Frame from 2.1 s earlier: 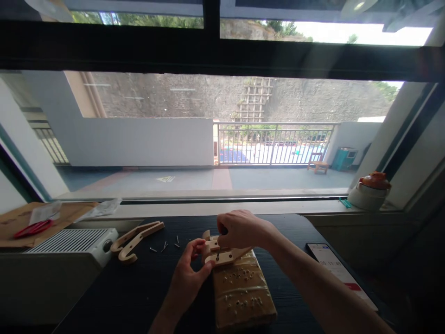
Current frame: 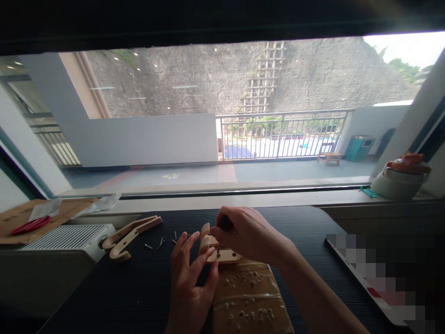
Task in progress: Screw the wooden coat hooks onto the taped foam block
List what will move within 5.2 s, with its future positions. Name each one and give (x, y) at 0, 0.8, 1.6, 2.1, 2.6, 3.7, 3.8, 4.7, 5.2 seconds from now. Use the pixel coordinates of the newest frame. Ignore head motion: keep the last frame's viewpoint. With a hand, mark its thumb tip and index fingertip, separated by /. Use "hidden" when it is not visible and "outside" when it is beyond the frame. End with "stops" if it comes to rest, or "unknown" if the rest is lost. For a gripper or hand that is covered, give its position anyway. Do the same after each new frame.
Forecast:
black and red screwdriver: (223, 226) (222, 225) (219, 225) (220, 224) (219, 224) (218, 223) stops
right hand: (215, 230)/(223, 231) (215, 228)/(218, 223) (215, 228)/(210, 215) (216, 228)/(210, 220) (214, 228)/(208, 220) (215, 227)/(209, 218) (213, 226)/(211, 217) (212, 225)/(206, 212) (213, 224)/(210, 213)

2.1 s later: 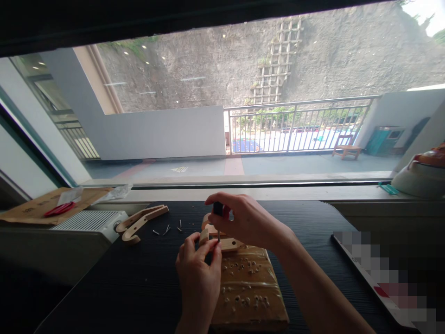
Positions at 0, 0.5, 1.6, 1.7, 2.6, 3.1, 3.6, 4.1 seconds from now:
black and red screwdriver: (218, 213) (217, 213) (216, 212) (215, 212) (212, 211) (213, 211) (216, 211) (230, 202)
left hand: (217, 244)/(217, 241) (217, 245)/(217, 241) (218, 243)/(217, 240) (217, 243)/(217, 240) (217, 243)/(217, 240) (217, 243)/(217, 240) (216, 244)/(218, 240) (208, 258)/(206, 243)
right hand: (213, 216)/(208, 209) (212, 217)/(206, 209) (213, 216)/(208, 207) (211, 215)/(210, 207) (210, 214)/(205, 202) (211, 213)/(209, 203) (208, 214)/(217, 209) (224, 202)/(223, 201)

